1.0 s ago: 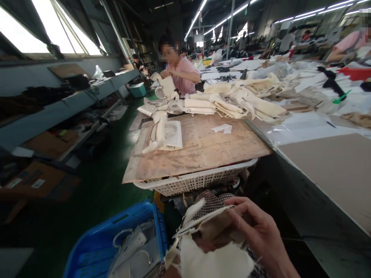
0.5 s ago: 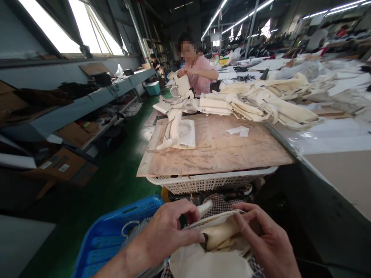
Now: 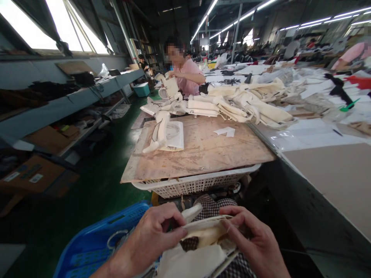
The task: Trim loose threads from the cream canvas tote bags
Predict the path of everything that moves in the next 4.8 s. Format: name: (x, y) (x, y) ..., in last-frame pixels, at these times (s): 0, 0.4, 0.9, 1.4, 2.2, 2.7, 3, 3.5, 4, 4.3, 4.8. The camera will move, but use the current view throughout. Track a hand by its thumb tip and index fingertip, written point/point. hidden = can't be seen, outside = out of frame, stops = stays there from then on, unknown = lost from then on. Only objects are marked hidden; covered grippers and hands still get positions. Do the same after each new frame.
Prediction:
cream canvas tote bag: (198, 250) (200, 252) (195, 259) (200, 258) (266, 253) (231, 243) (240, 245) (228, 232) (229, 224) (230, 227) (233, 236)
left hand: (185, 229)/(185, 234) (186, 236)/(184, 241) (205, 239)/(202, 238) (227, 231)/(217, 229) (221, 221)/(224, 234) (205, 217)/(207, 227) (206, 219)/(209, 224) (210, 204)/(229, 196) (219, 191)/(223, 194) (219, 199)/(221, 204) (231, 215)/(231, 205)
right hand: (227, 223)/(232, 237) (227, 222)/(235, 239) (223, 225)/(230, 241) (225, 223)/(233, 225) (239, 202)/(223, 203) (265, 259)/(235, 254) unknown

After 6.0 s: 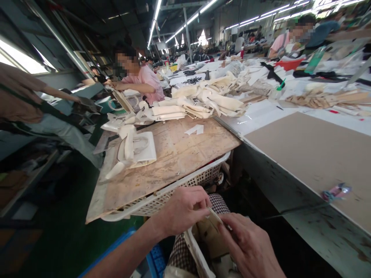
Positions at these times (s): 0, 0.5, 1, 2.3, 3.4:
cream canvas tote bag: (208, 247) (206, 247) (206, 245) (202, 250) (200, 254)
left hand: (208, 211)/(203, 218) (196, 213)/(195, 220) (199, 208)/(199, 213) (192, 228)/(194, 221) (192, 229)/(191, 225)
right hand: (222, 225)/(213, 223) (218, 226)/(208, 219) (218, 232)/(205, 220) (211, 216)/(199, 207) (196, 218)/(190, 217)

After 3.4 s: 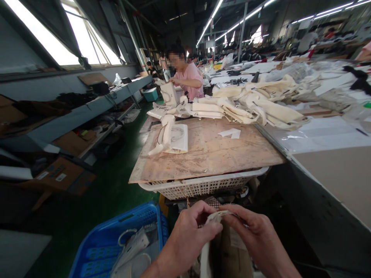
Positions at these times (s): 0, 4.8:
cream canvas tote bag: (225, 251) (221, 226)
left hand: (221, 224)/(219, 220) (204, 224)/(209, 218)

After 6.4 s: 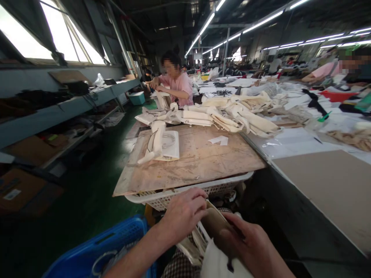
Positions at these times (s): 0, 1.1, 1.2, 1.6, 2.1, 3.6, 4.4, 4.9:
cream canvas tote bag: (213, 246) (232, 257) (232, 257) (223, 245) (226, 235) (240, 248) (242, 250) (244, 258)
left hand: (205, 212)/(203, 214) (219, 213)/(219, 221) (220, 213)/(219, 221) (222, 219)/(223, 226) (212, 228)/(213, 214) (226, 210)/(228, 218) (227, 209)/(234, 211) (223, 211)/(230, 219)
right hand: (224, 231)/(217, 218) (242, 230)/(237, 240) (242, 229)/(237, 239) (230, 226)/(224, 228) (240, 231)/(236, 225) (247, 220)/(235, 217) (262, 248)/(245, 228) (268, 251)/(247, 244)

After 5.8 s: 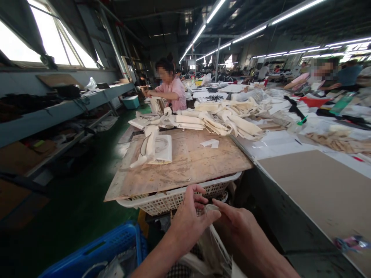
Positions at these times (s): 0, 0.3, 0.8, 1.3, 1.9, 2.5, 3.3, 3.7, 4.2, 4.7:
cream canvas tote bag: (216, 249) (225, 243) (213, 252) (205, 275) (209, 263) (211, 262) (211, 262) (214, 259) (222, 261) (228, 265)
left hand: (216, 216)/(205, 198) (223, 241)/(207, 204) (189, 248)/(191, 233) (202, 249)/(201, 237) (203, 244)/(198, 248) (204, 243)/(198, 245) (204, 240)/(202, 244) (208, 234)/(214, 236) (212, 235)/(216, 239) (217, 241)/(221, 247)

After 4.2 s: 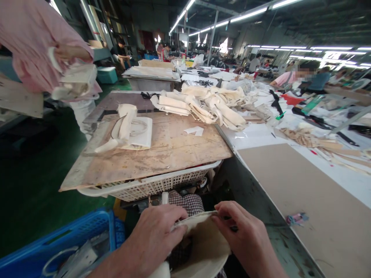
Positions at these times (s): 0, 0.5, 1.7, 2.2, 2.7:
cream canvas tote bag: (190, 250) (195, 253) (185, 257) (180, 259) (183, 241)
left hand: (183, 225)/(187, 229) (187, 231)/(190, 237) (183, 233)/(186, 239) (187, 230)/(183, 237) (195, 228)/(187, 228)

